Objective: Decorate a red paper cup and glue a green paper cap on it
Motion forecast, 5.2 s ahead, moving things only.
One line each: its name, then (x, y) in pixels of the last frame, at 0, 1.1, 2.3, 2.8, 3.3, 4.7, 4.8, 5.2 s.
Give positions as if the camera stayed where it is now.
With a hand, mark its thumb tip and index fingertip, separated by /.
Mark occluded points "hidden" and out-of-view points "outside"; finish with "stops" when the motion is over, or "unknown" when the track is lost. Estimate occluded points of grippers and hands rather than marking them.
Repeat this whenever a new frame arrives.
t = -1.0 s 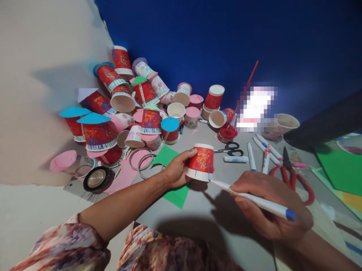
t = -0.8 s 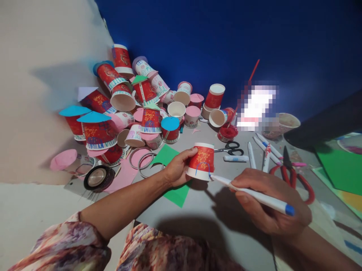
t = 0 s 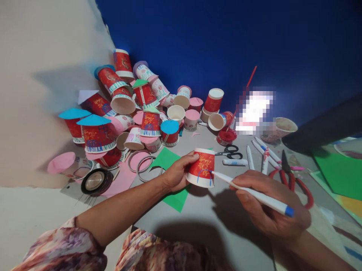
right hand: (237, 189)/(233, 185) (236, 190)/(231, 188) (239, 189)/(232, 189) (238, 188)/(234, 187) (238, 194)/(232, 191) (239, 193)/(232, 192) (239, 194)/(233, 193) (244, 191)/(236, 191)

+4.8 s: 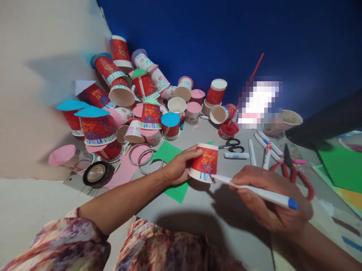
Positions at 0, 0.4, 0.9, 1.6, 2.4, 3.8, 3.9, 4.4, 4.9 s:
white marker with blue end: (255, 191) (259, 187) (257, 189) (256, 189) (256, 182) (249, 185) (248, 187) (243, 186) (260, 163)
left hand: (204, 151)/(208, 151) (202, 149)/(207, 149) (204, 153)/(210, 152) (209, 154)/(212, 152) (208, 152)/(211, 152) (206, 148)/(206, 147) (207, 149)/(206, 147) (208, 149)/(206, 147) (201, 144)/(207, 150)
right hand: (241, 185)/(234, 184) (245, 183)/(237, 182) (245, 185)/(237, 181) (241, 186)/(234, 185) (243, 179)/(235, 175) (233, 183)/(229, 181) (231, 184)/(226, 183) (230, 183)/(226, 184) (247, 159)/(243, 157)

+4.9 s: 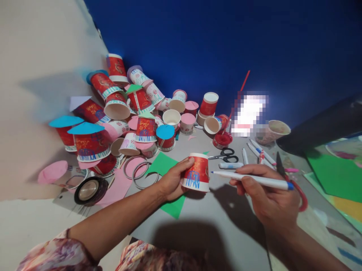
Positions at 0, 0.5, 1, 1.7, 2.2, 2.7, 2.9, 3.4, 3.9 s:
red paper cup: (197, 172) (202, 181) (203, 182) stops
white marker with blue end: (253, 179) (254, 180) (252, 184) (251, 185) (251, 187) (253, 185) (252, 184) (255, 184) (254, 188)
left hand: (196, 159)/(203, 163) (201, 168)/(208, 166) (203, 170)/(209, 167) (205, 172)/(209, 167) (205, 172)/(210, 167) (205, 172)/(210, 167) (205, 172)/(210, 167) (203, 171)/(211, 167) (202, 171)/(210, 168)
right hand: (241, 175)/(237, 172) (238, 178)/(236, 174) (235, 180)/(234, 177) (234, 180)/(232, 178) (235, 183)/(232, 181) (237, 181)/(234, 179) (236, 181)/(233, 179) (238, 180)/(236, 178) (237, 183)/(235, 184)

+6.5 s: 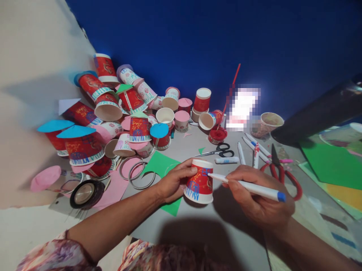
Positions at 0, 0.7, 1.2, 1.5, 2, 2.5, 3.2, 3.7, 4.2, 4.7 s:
red paper cup: (200, 181) (199, 177) (202, 170) (226, 173) (213, 188) (199, 167) (200, 170) stops
white marker with blue end: (247, 186) (253, 176) (238, 168) (246, 156) (244, 157) (244, 193) (240, 193) (239, 196) (240, 197) (240, 193)
left hand: (200, 171)/(207, 163) (195, 165)/(202, 160) (191, 163)/(198, 152) (200, 195)/(205, 152) (207, 209)/(218, 161) (204, 186)/(199, 149) (202, 189)/(201, 151) (205, 190)/(201, 152) (203, 190)/(201, 152) (207, 193)/(204, 153)
right hand: (229, 179)/(227, 183) (236, 173)/(233, 166) (225, 168)/(226, 161) (233, 157)/(234, 153) (230, 157)/(227, 154) (223, 188)/(221, 187) (220, 187)/(218, 187) (219, 189)/(217, 191) (221, 191)/(218, 194) (221, 186)/(218, 188)

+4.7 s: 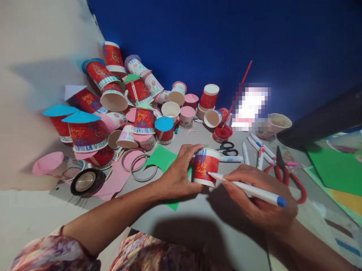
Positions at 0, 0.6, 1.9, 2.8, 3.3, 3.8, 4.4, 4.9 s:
white marker with blue end: (247, 188) (258, 187) (249, 198) (261, 192) (255, 196) (263, 190) (254, 192) (274, 182)
right hand: (226, 180)/(224, 182) (234, 177)/(233, 182) (226, 187)/(223, 191) (234, 182)/(233, 185) (230, 183)/(230, 189) (235, 179)/(235, 184) (230, 181)/(231, 189) (246, 172)/(241, 165)

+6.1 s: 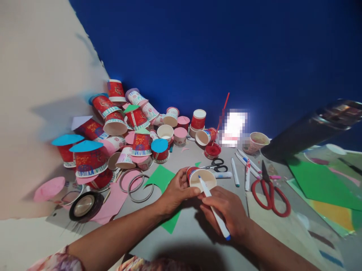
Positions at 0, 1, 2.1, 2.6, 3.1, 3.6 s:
red paper cup: (201, 180) (192, 173) (184, 166) (189, 166) (193, 172) (195, 176)
white marker with blue end: (214, 209) (233, 177) (208, 181) stops
white marker with green end: (235, 172) (235, 172) (234, 165) (235, 162) (226, 186) (225, 191)
left hand: (201, 191)/(194, 169) (191, 191)/(188, 160) (177, 162)/(177, 152) (190, 178)/(182, 154) (190, 190)/(190, 159) (188, 194)/(194, 162)
right hand: (205, 201)/(202, 205) (221, 173)/(217, 172) (236, 171)/(236, 164) (238, 170)/(227, 161) (222, 189)/(218, 184) (218, 191)/(216, 190)

